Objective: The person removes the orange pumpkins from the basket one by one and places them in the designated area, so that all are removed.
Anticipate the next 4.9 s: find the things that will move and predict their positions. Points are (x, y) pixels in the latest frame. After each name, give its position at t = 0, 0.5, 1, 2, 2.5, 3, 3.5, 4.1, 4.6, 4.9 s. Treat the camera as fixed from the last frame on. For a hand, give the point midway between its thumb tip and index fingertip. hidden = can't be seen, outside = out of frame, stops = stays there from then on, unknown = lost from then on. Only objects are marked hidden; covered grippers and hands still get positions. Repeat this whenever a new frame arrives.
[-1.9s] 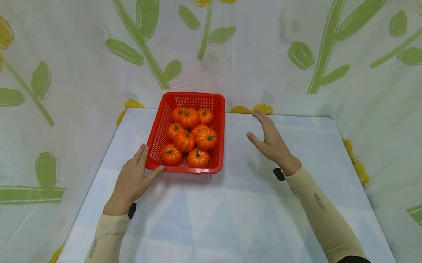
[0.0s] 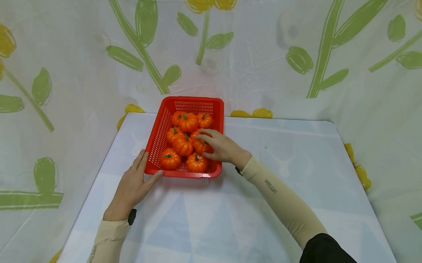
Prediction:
small orange pumpkin: (203, 144) (207, 134) (230, 121) (241, 125) stops
right hand: (197, 147) (202, 135) (227, 120) (236, 124) (235, 125) (236, 124) (225, 110) (195, 130) (184, 138) (182, 141)

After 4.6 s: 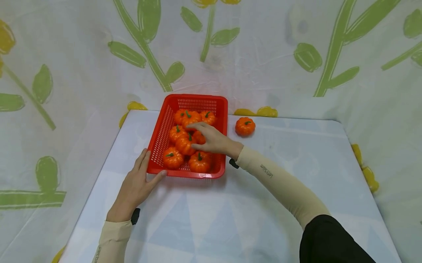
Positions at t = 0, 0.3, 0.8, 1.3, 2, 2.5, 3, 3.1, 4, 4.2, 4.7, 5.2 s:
small orange pumpkin: (187, 144) (187, 144) (186, 144) (186, 145) (186, 146) (187, 144) (188, 142) (189, 142) (200, 132) (206, 129) (222, 124) (251, 123)
right hand: (187, 138) (185, 140) (183, 145) (182, 146) (181, 148) (181, 147) (182, 144) (183, 145) (193, 135) (198, 133) (216, 125) (246, 124)

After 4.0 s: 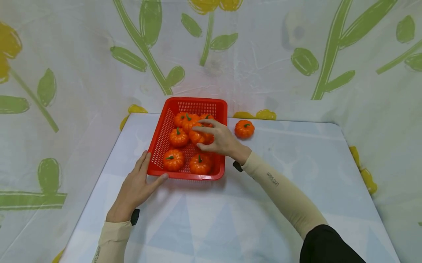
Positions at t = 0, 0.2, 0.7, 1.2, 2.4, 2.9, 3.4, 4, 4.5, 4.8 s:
small orange pumpkin: (200, 134) (205, 131) (221, 126) (249, 126) (267, 132) stops
right hand: (193, 137) (198, 135) (215, 127) (245, 126) (262, 133) (259, 132) (261, 130) (261, 132) (261, 130) (258, 125)

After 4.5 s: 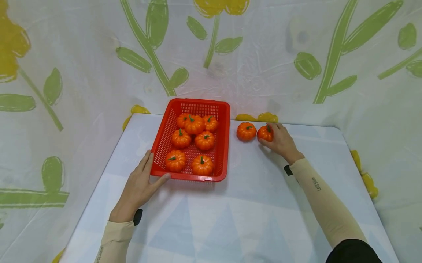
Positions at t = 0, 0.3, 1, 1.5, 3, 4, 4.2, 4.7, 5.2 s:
small orange pumpkin: (194, 125) (194, 125) (194, 125) (194, 125) (194, 124) (193, 123) (193, 122) (195, 118) (209, 116)
right hand: (263, 132) (261, 127) (224, 117) (203, 107) (189, 119) (189, 121) (188, 119) (190, 116) (205, 113)

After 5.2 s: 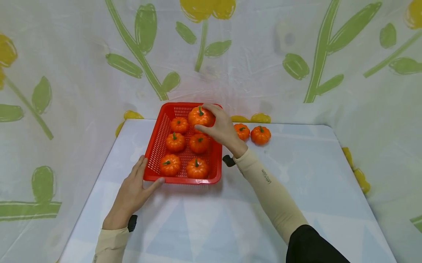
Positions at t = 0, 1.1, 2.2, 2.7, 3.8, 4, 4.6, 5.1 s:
small orange pumpkin: (200, 118) (247, 122) (283, 130) (287, 134) (283, 139) stops
right hand: (196, 116) (245, 120) (281, 128) (286, 132) (284, 137) (283, 137) (286, 134) (287, 125)

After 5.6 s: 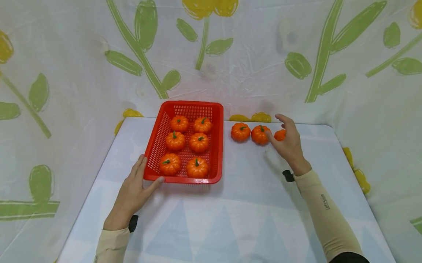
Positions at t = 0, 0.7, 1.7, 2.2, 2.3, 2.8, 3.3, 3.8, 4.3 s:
right hand: (270, 125) (246, 133) (214, 145) (201, 148) (196, 150) (186, 159) (186, 169) (190, 174) (190, 173)

